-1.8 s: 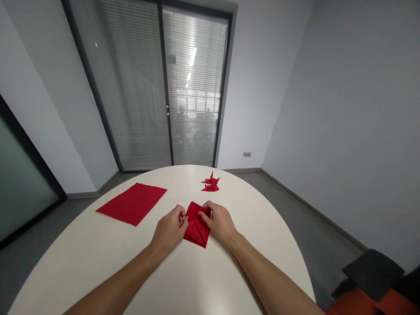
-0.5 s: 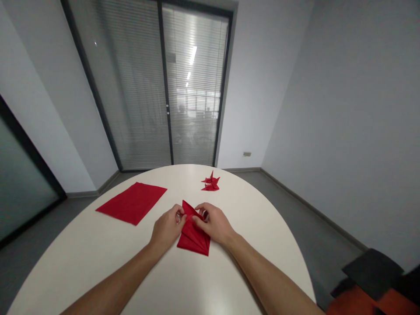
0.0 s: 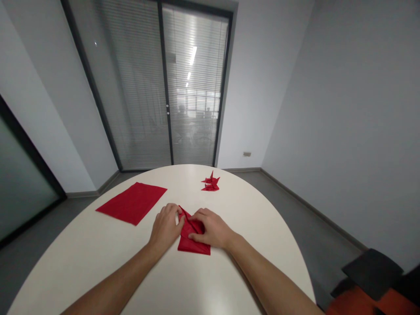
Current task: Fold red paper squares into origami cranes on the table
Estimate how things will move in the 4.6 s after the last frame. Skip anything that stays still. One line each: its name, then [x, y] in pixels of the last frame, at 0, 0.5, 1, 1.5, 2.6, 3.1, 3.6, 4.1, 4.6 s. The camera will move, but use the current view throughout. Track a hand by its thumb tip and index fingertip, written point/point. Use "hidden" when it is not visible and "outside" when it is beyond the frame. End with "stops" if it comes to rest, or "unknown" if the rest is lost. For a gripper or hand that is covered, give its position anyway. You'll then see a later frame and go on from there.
partly folded red origami paper: [194, 233] [195, 230] [191, 221] [192, 218] [195, 212] [194, 216] stops
left hand: [181, 215]/[181, 216] [187, 225]/[195, 212] [184, 221]/[184, 208] [186, 220]/[192, 211] [184, 213]/[185, 211] [182, 209]/[182, 209] [189, 225]/[194, 220] [186, 225]/[195, 221] [186, 229]/[195, 223]
right hand: [191, 238]/[189, 222] [195, 229]/[190, 221] [190, 238]/[190, 215] [194, 233]/[188, 216] [200, 214]/[199, 208] [201, 210]/[203, 206] [205, 215]/[205, 214] [205, 220]/[197, 220] [201, 232]/[196, 227]

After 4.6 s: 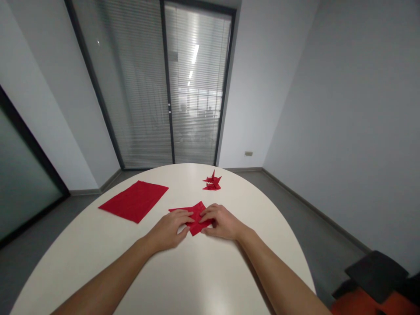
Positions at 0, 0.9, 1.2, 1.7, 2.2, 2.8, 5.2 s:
left hand: [188, 227]/[196, 222] [188, 222]/[191, 224] [188, 222]/[193, 212] [189, 221]/[195, 221] [191, 223]/[195, 218] [192, 227]/[197, 218] [194, 228]/[202, 217]
right hand: [203, 231]/[198, 225] [205, 221]/[201, 219] [206, 220]/[199, 216] [202, 222]/[195, 222] [211, 222]/[214, 227] [207, 215]/[205, 205] [201, 229]/[196, 211]

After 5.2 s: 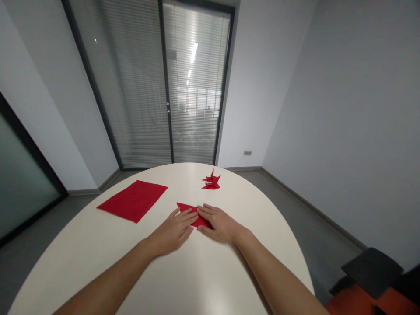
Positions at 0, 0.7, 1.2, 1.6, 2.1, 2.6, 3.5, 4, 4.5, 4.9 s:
left hand: [193, 228]/[200, 216] [189, 225]/[196, 214] [187, 223]/[196, 215] [187, 225]/[199, 216] [191, 221]/[192, 226] [189, 222]/[191, 228] [184, 229]/[188, 227] [190, 225]/[188, 226] [188, 218]/[186, 221] [184, 215]/[182, 217]
right hand: [199, 228]/[195, 210] [204, 229]/[206, 229] [206, 222]/[209, 227] [202, 227]/[194, 209] [204, 225]/[197, 206] [207, 222]/[197, 205] [207, 217]/[204, 217] [205, 208]/[206, 211] [203, 211]/[205, 212] [200, 213]/[201, 212]

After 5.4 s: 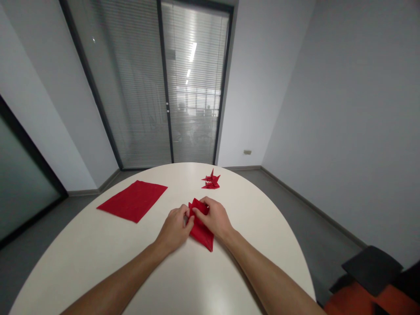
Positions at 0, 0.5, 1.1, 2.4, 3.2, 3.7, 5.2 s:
partly folded red origami paper: [200, 225] [201, 226] [198, 223] [194, 221] [193, 213] stops
left hand: [192, 215]/[189, 220] [192, 214]/[192, 212] [184, 214]/[184, 210] [187, 218]/[192, 211] [187, 220]/[192, 209] [191, 223]/[195, 210] [189, 217]/[194, 212]
right hand: [196, 209]/[198, 207] [197, 209]/[196, 205] [193, 221]/[198, 204] [194, 234]/[190, 220] [189, 232]/[194, 210] [191, 234]/[196, 210] [199, 219]/[200, 223]

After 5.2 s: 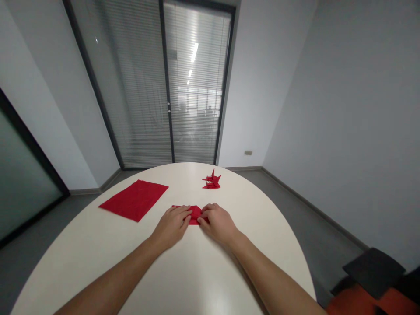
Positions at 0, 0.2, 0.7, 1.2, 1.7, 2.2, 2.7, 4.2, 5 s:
right hand: [200, 218]/[200, 222] [201, 217]/[201, 221] [205, 217]/[202, 218] [204, 218]/[200, 217] [204, 218]/[199, 219] [204, 218]/[196, 212] [202, 219]/[195, 216] [201, 219]/[198, 215] [204, 211]/[202, 213]

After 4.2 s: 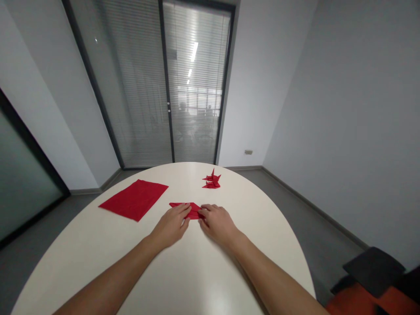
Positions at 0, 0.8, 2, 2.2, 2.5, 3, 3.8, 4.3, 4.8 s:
left hand: [189, 218]/[193, 208] [189, 222]/[196, 209] [188, 210]/[188, 212] [187, 210]/[184, 214] [186, 209]/[181, 216] [194, 222]/[197, 207] [193, 223]/[196, 209] [190, 217]/[194, 216] [187, 217]/[194, 212]
right hand: [201, 219]/[199, 214] [204, 211]/[203, 213] [204, 215]/[197, 214] [203, 217]/[198, 219] [201, 216]/[199, 219] [207, 211]/[204, 208] [201, 221]/[198, 220] [203, 217]/[201, 220] [207, 216]/[199, 216]

